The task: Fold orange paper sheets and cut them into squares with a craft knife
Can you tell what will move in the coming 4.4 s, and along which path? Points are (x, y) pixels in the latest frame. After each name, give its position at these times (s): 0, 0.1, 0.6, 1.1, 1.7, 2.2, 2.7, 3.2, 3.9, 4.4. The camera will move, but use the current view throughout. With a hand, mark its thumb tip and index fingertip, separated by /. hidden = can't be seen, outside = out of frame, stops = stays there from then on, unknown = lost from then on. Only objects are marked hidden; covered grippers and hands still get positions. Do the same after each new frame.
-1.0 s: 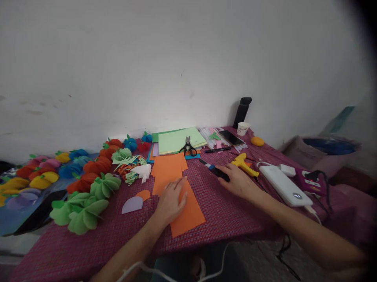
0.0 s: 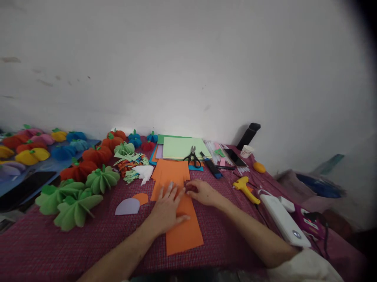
orange paper sheet: (183, 229) (183, 229) (188, 210) (183, 203) (140, 160) (135, 159) (136, 161) (171, 177) (184, 192) (187, 200)
orange paper sheet: hidden hidden hidden (199, 218) (194, 182) (174, 184) (173, 188) (174, 179) stops
left hand: (188, 218)/(185, 190) (189, 218)/(184, 189) (177, 190)/(172, 174) (175, 186)/(170, 195) (133, 168)/(128, 168) (128, 168)/(122, 167) (129, 168)/(123, 167) (161, 175)/(159, 168) (180, 193)/(182, 192) (177, 193)/(182, 191)
right hand: (189, 194)/(186, 190) (187, 197)/(185, 194) (192, 191)/(195, 194) (195, 186)/(193, 187) (196, 176)/(196, 174) (180, 174)/(179, 167) (175, 182)/(170, 164) (181, 174)/(178, 179) (190, 189)/(185, 190) (193, 190)/(190, 189)

